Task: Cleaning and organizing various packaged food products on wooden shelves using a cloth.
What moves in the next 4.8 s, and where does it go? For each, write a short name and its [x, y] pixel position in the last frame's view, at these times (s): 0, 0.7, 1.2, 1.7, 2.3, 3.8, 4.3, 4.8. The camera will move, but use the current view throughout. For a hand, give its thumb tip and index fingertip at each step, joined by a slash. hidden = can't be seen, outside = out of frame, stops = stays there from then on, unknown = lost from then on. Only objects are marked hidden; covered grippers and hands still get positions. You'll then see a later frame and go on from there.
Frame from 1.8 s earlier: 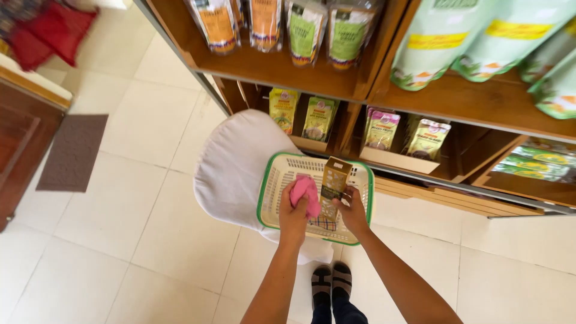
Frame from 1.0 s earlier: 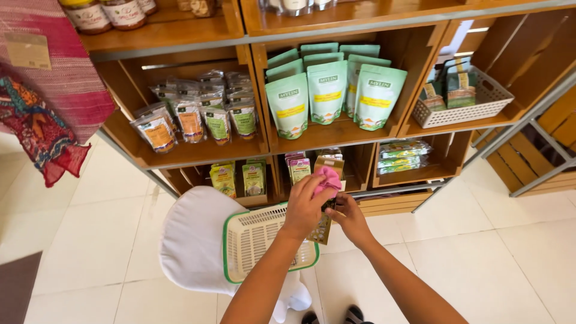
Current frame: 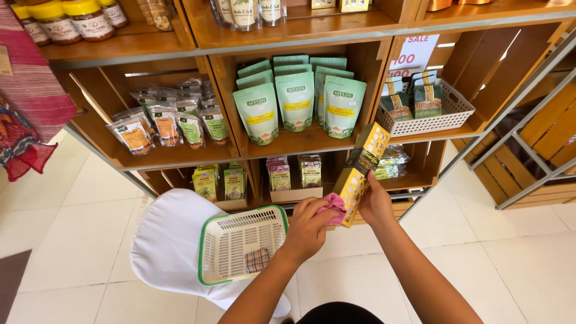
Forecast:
pink cloth: [333, 208] [342, 163] [322, 139] [323, 146] [360, 189] [328, 181] [285, 139] [280, 155]
tall gold tea box: [360, 175] [348, 198] [346, 203] [348, 208] [348, 194] [336, 192] [315, 205] [299, 195]
left hand: [324, 220]/[336, 212] [329, 177]/[344, 165] [310, 152]/[320, 135] [310, 157]/[325, 144] [354, 199]/[365, 196] [314, 188]/[330, 180] [270, 151]/[282, 134] [269, 169]/[280, 157]
right hand: [373, 172]/[360, 170] [360, 186]/[334, 195] [361, 192]/[334, 196] [362, 195]/[336, 201] [362, 189]/[344, 187] [356, 184]/[327, 197] [324, 195]/[303, 199] [318, 189]/[296, 191]

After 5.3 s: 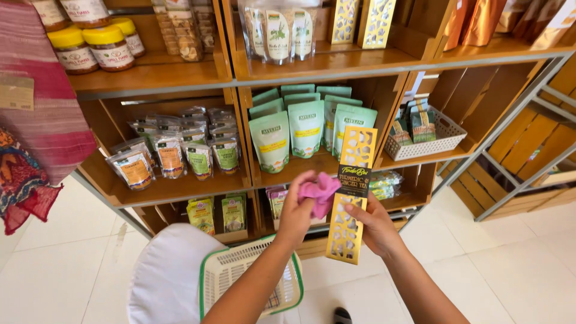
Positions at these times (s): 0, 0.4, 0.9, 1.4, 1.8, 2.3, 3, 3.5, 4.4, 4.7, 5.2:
pink cloth: [320, 193] [347, 112] [364, 32] [352, 29] [348, 33] [350, 41] [352, 45] [350, 48] [399, 85] [349, 172] [332, 241]
tall gold tea box: [351, 195] [422, 43] outside outside outside outside outside outside outside outside hidden
left hand: [314, 202]/[313, 175] [333, 92]/[341, 93] [377, 9]/outside [362, 10]/outside [354, 13]/[346, 1] [357, 16]/[340, 3] [362, 26]/[347, 12] [360, 32]/[343, 16] [396, 86]/[386, 61] [353, 163]/[347, 154] [305, 241]/[304, 233]
right hand: [349, 206]/[348, 189] [400, 88]/[404, 63] outside outside outside outside/[361, 1] [381, 23]/[377, 18] [390, 26]/[406, 5] [389, 104]/[397, 76] [353, 180]/[337, 168] [340, 239]/[337, 233]

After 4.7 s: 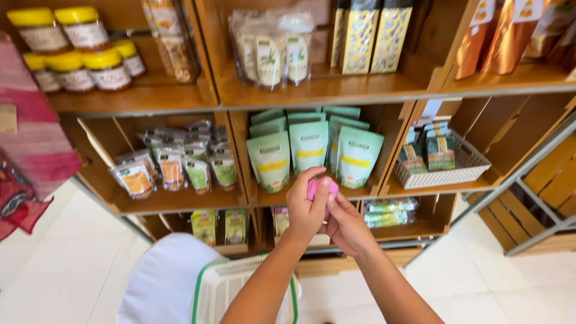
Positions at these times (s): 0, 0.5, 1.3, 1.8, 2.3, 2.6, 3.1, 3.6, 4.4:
pink cloth: [322, 189] [314, 257] outside outside outside [274, 316] [277, 303] [267, 309] [274, 300]
left hand: [326, 181]/[323, 171] [281, 255]/[281, 247] outside outside outside outside [257, 320]/[257, 315] [250, 312]/[253, 313] [186, 323]/[192, 319]
right hand: [331, 197]/[319, 184] [322, 256]/[321, 250] outside outside outside [279, 319]/[286, 307] [283, 306]/[281, 298] [273, 307]/[268, 299] [229, 296]/[228, 289]

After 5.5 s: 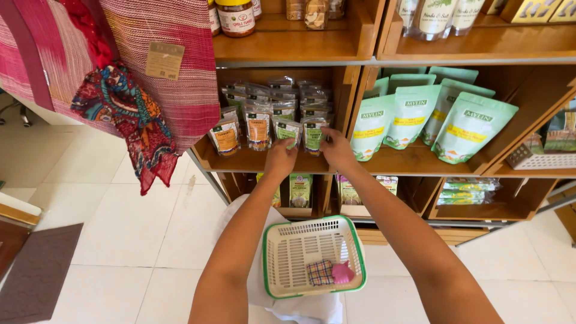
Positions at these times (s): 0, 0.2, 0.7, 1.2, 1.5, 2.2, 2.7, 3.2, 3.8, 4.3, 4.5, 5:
small green-label spice pouch: [288, 135] [292, 133] [289, 143] [295, 182] [306, 223] [323, 253] [323, 248] [321, 242] stops
small green-label spice pouch: [313, 137] [312, 133] [309, 142] [320, 183] [336, 227] [346, 260] [337, 248] [334, 242] [337, 243] stops
left hand: [295, 148]/[293, 140] [288, 133]/[293, 121] [279, 135]/[283, 131] [289, 167]/[291, 166] [302, 210]/[303, 211] [321, 247]/[322, 248] [319, 243]/[320, 244] [318, 239]/[320, 236] [317, 221]/[319, 218] [299, 183]/[304, 179] [306, 169]/[310, 162] [319, 119]/[313, 100]
right hand: [323, 142]/[324, 129] [319, 128]/[316, 109] [319, 135]/[316, 134] [330, 169]/[329, 167] [351, 219]/[351, 217] [358, 255]/[356, 256] [344, 245]/[343, 245] [339, 240]/[337, 237] [330, 224]/[328, 220] [330, 191]/[329, 183] [332, 173]/[331, 165] [328, 143]/[330, 135]

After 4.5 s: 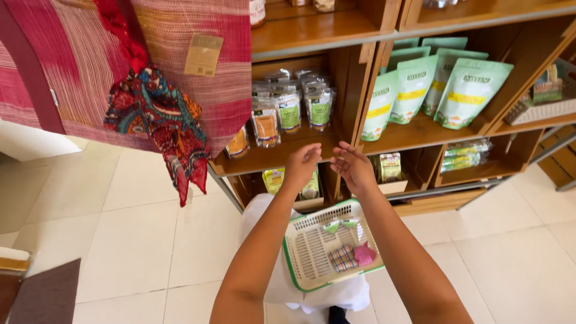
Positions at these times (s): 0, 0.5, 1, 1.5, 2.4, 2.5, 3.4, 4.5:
small green-label spice pouch: [320, 109] [320, 99] [324, 115] [322, 135] [359, 181] [364, 198] [361, 239] [352, 234]
small green-label spice pouch: [288, 113] [288, 113] [288, 113] [288, 109] [322, 159] [328, 181] [338, 239] [335, 236]
left hand: [318, 152]/[320, 145] [318, 101]/[309, 83] [313, 107]/[317, 107] [288, 103]/[280, 94] [312, 149]/[312, 147] [319, 168]/[318, 167] [332, 234]/[331, 234] [340, 238]/[332, 227]
right hand: [344, 152]/[341, 144] [333, 123]/[332, 116] [327, 127]/[339, 118] [333, 131]/[330, 136] [383, 178]/[378, 180] [388, 195]/[382, 196] [372, 233]/[372, 235] [364, 231]/[367, 225]

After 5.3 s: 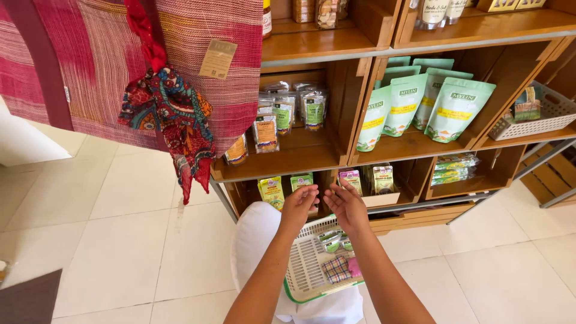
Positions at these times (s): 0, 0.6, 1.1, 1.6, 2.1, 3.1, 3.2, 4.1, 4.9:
small green-label spice pouch: [314, 111] [314, 111] [314, 111] [316, 111] [315, 113] [360, 250] [360, 253] [356, 245] [354, 244]
small green-label spice pouch: hidden hidden hidden hidden hidden [354, 246] [353, 252] [340, 252] [337, 248]
left hand: [313, 192]/[317, 187] [316, 133]/[315, 129] [312, 105]/[302, 89] [302, 98]/[295, 84] [304, 102]/[305, 100] [354, 233]/[352, 220] [353, 242]/[352, 235] [332, 258]/[331, 257] [327, 249]/[328, 249]
right hand: [341, 189]/[341, 180] [338, 147]/[330, 141] [327, 142]/[324, 133] [323, 143]/[320, 136] [329, 146]/[325, 140] [381, 238]/[377, 237] [383, 242]/[380, 243] [368, 240]/[367, 240] [364, 239]/[363, 239]

